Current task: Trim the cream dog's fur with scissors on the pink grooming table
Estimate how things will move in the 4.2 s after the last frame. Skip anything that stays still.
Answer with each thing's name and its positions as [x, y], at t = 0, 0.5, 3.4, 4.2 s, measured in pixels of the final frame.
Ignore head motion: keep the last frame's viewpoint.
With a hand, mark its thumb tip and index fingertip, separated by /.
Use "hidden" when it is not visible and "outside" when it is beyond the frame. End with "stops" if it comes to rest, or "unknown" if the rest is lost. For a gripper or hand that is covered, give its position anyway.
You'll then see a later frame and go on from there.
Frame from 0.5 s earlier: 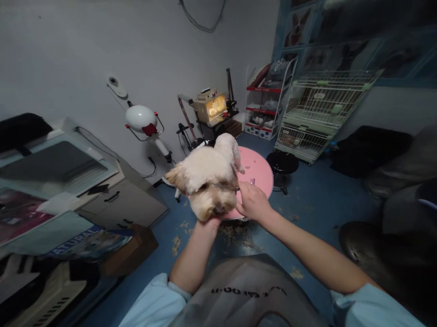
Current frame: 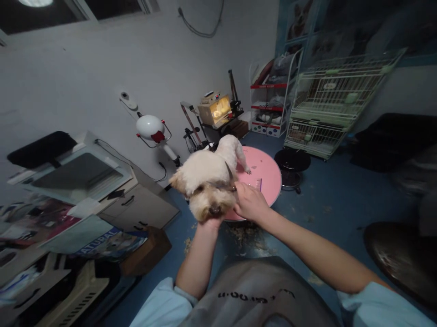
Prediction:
cream dog: [213, 177] hidden [218, 170] [216, 169]
curved grooming scissors: [227, 188] [231, 189] hidden [261, 223]
purple grooming comb: [259, 185] [259, 185] [253, 166] [253, 179]
right hand: [238, 197]/[233, 188] [241, 196]/[235, 186] [253, 178]/[254, 186] [260, 204]/[249, 192]

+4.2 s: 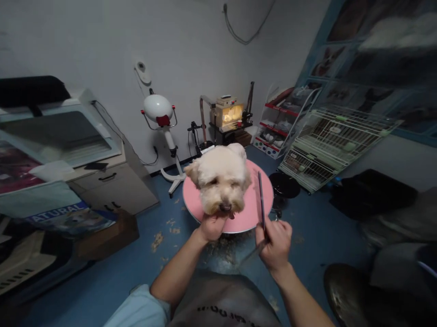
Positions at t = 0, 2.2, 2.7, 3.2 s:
cream dog: [223, 177] hidden hidden [230, 170]
curved grooming scissors: [257, 249] [223, 245] [213, 252] [251, 206]
purple grooming comb: [262, 202] [227, 213] [200, 240] [254, 215]
right hand: [259, 228]/[252, 212] [235, 252]/[221, 234] [219, 258]/[211, 254] [246, 208]/[249, 215]

